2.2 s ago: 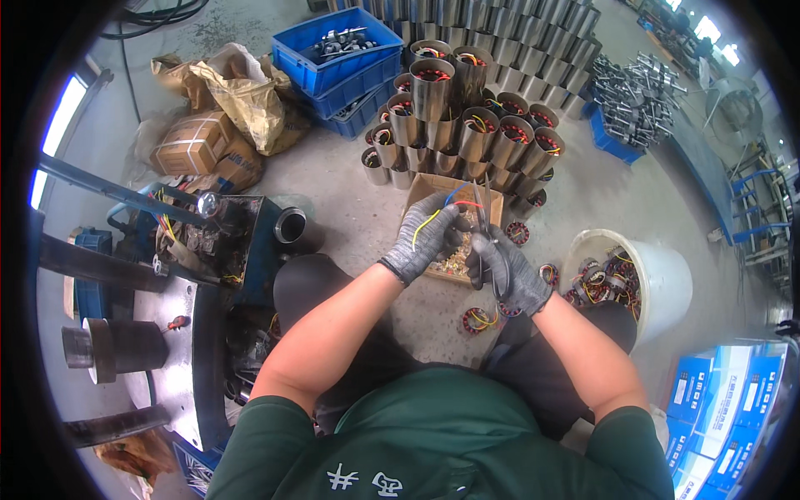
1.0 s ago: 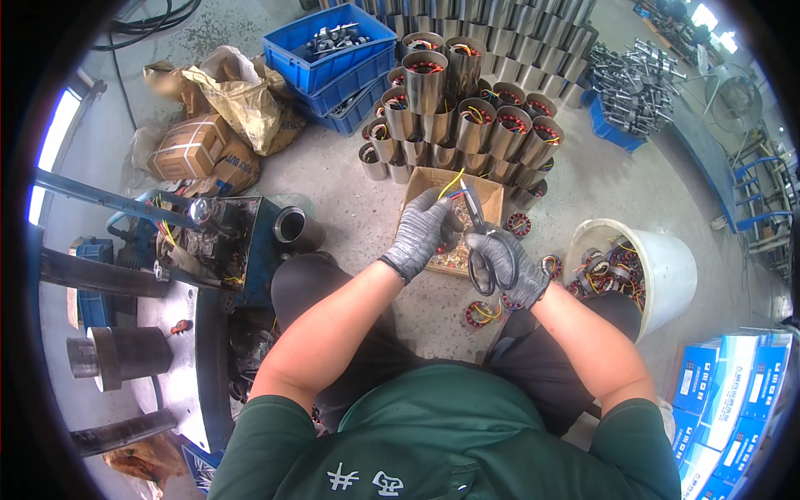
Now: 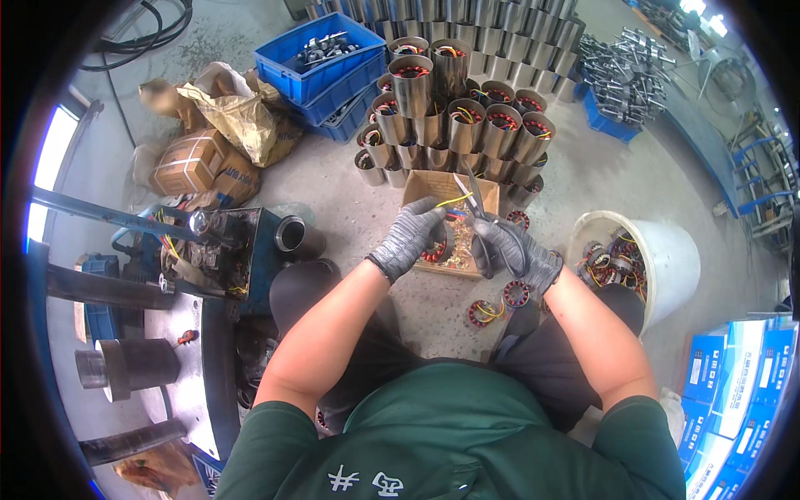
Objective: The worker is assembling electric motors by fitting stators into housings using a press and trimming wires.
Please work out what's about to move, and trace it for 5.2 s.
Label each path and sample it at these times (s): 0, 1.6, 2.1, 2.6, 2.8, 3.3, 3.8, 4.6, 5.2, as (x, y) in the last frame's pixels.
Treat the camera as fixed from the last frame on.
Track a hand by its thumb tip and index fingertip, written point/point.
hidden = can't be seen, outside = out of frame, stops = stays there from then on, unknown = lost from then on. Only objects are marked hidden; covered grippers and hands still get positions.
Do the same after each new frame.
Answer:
black-handled scissors: (480, 217) (530, 224) (510, 260) (477, 306) (435, 317) (446, 304) (500, 215) (479, 217) (500, 222)
motor stator with colored wires: (434, 246) (349, 402) (315, 383) hidden hidden hidden hidden hidden hidden
motor stator with short colored wires: (481, 312) (481, 312) (481, 312) hidden hidden hidden (492, 237) (458, 238) (468, 227)
left hand: (442, 210)/(448, 208) (325, 409)/(321, 407) (312, 376)/(314, 370) (278, 324)/(287, 320) (216, 281)/(221, 264) (425, 196)/(427, 177) (421, 182)/(423, 169) (450, 227)/(452, 219) (448, 205)/(449, 208)
right hand: (477, 219)/(469, 232) (511, 227)/(508, 226) (495, 246)/(497, 259) (471, 317)/(463, 309) (456, 320)/(455, 316) (460, 311)/(459, 309) (479, 237)/(483, 224) (461, 234)/(479, 223) (479, 216)/(486, 212)

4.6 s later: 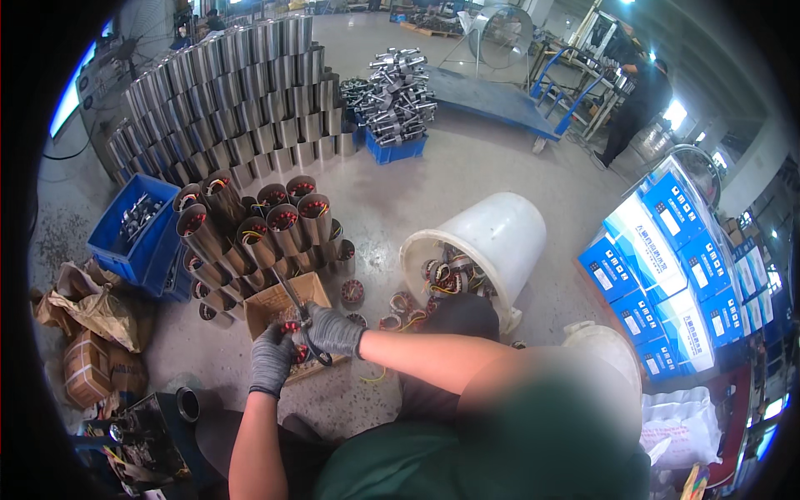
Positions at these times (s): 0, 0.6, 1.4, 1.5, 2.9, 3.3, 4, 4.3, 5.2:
black-handled scissors: (301, 316) (317, 311) (332, 276) (331, 277) (329, 282) (334, 278) (351, 332) (312, 314) (305, 338)
motor stator with short colored wires: (295, 344) (291, 332) (296, 320) (296, 320) (307, 300) (310, 297) (268, 343) (257, 347) (272, 347)
left hand: (289, 337)/(287, 328) (272, 323)/(276, 323) (273, 315)/(280, 305) (275, 317)/(281, 306) (220, 314)/(213, 308) (284, 319)/(292, 319) (264, 316)/(268, 319) (255, 322)/(255, 325) (261, 323)/(261, 324)
right hand: (295, 339)/(306, 320) (297, 318)/(303, 309) (315, 301)/(307, 294) (315, 301)/(307, 295) (318, 292)/(306, 299) (320, 289)/(310, 294) (330, 325)/(332, 330) (309, 336)/(308, 315) (306, 347)/(301, 349)

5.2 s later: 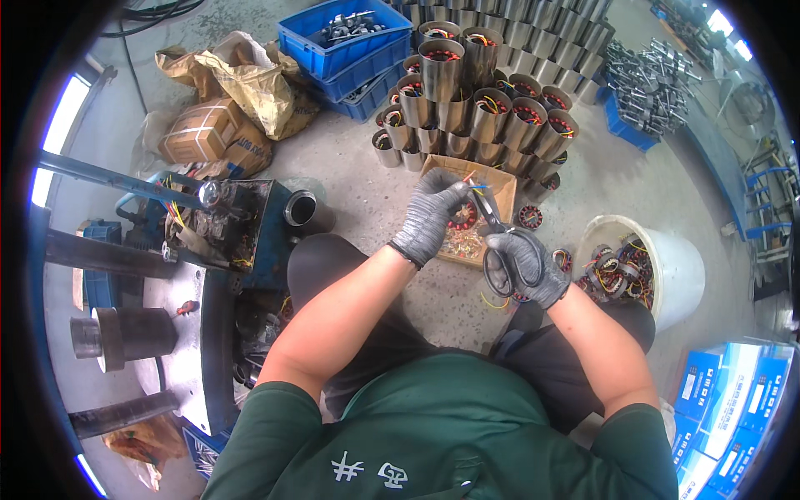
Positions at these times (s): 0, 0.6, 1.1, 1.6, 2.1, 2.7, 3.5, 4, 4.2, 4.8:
black-handled scissors: (496, 230) (495, 232) (495, 227) (496, 224) (492, 227) (520, 211) (573, 186) (584, 237) hidden hidden
motor stator with short colored wires: (461, 215) (455, 227) (452, 232) (456, 231) (461, 235) (400, 182) (304, 331) hidden hidden hidden
left hand: (465, 186)/(463, 187) (461, 189)/(460, 190) (467, 193)/(464, 196) (467, 196)/(464, 199) (476, 214)/(473, 210) (368, 144)/(376, 136) (288, 317)/(275, 322) (304, 155)/(308, 153) (360, 118)/(375, 121) (433, 205)/(429, 200)
right hand: (494, 240)/(481, 236) (485, 246)/(479, 235) (483, 243)/(484, 228) (492, 227)/(488, 237) (486, 229)/(482, 244) (517, 204)/(503, 222) (570, 180)/(554, 184) (580, 241)/(581, 233) (544, 266)/(549, 260) (516, 263)/(518, 265)

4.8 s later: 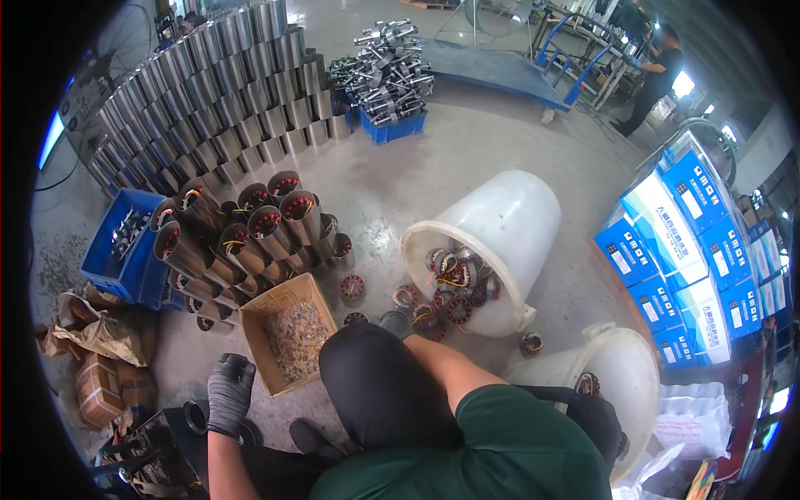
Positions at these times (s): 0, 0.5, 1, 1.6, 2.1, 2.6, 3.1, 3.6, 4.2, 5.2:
black-handled scissors: hidden hidden hidden (306, 246) (313, 292) (328, 284) (321, 291) (316, 299) (310, 260) (389, 300)
motor stator with long yellow wire: hidden hidden hidden (286, 260) (308, 311) (322, 298) (319, 309) (307, 315) (198, 413) hidden
left hand: (249, 367)/(245, 365) (255, 373)/(251, 373) (263, 372)/(258, 366) (275, 342)/(265, 318) (254, 335)/(255, 324) (231, 339)/(233, 325) (269, 338)/(270, 334) (250, 337)/(242, 312) (186, 430)/(182, 420) outside
right hand: (376, 328)/(382, 326) (376, 329)/(383, 328) (385, 321)/(392, 316) (288, 266)/(288, 250) (302, 325)/(301, 299) (314, 316)/(316, 290) (309, 320)/(310, 296) (309, 327)/(305, 304) (305, 295)/(311, 268) (404, 298)/(403, 293)

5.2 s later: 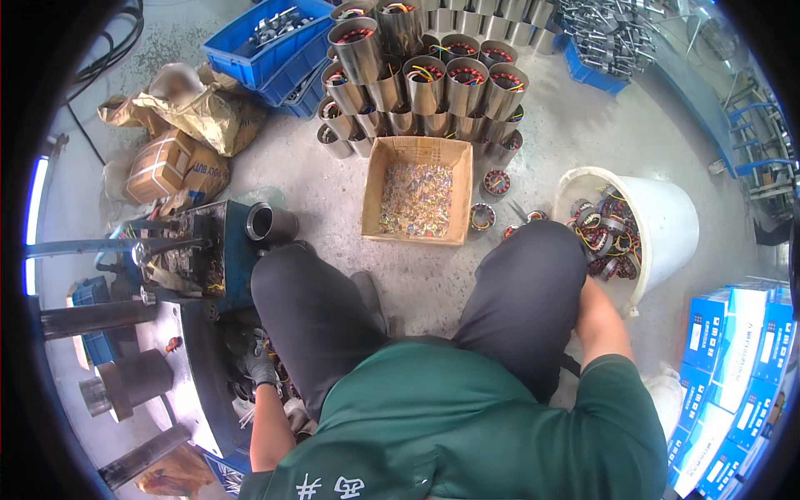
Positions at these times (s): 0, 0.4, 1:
black-handled scissors: (521, 215) (494, 218) (546, 170)
left hand: (263, 345)/(256, 340) (243, 299)/(238, 290) (396, 171)/(397, 161)
right hand: (537, 222)/(536, 218) (516, 229)/(518, 223) (547, 182)/(552, 174)

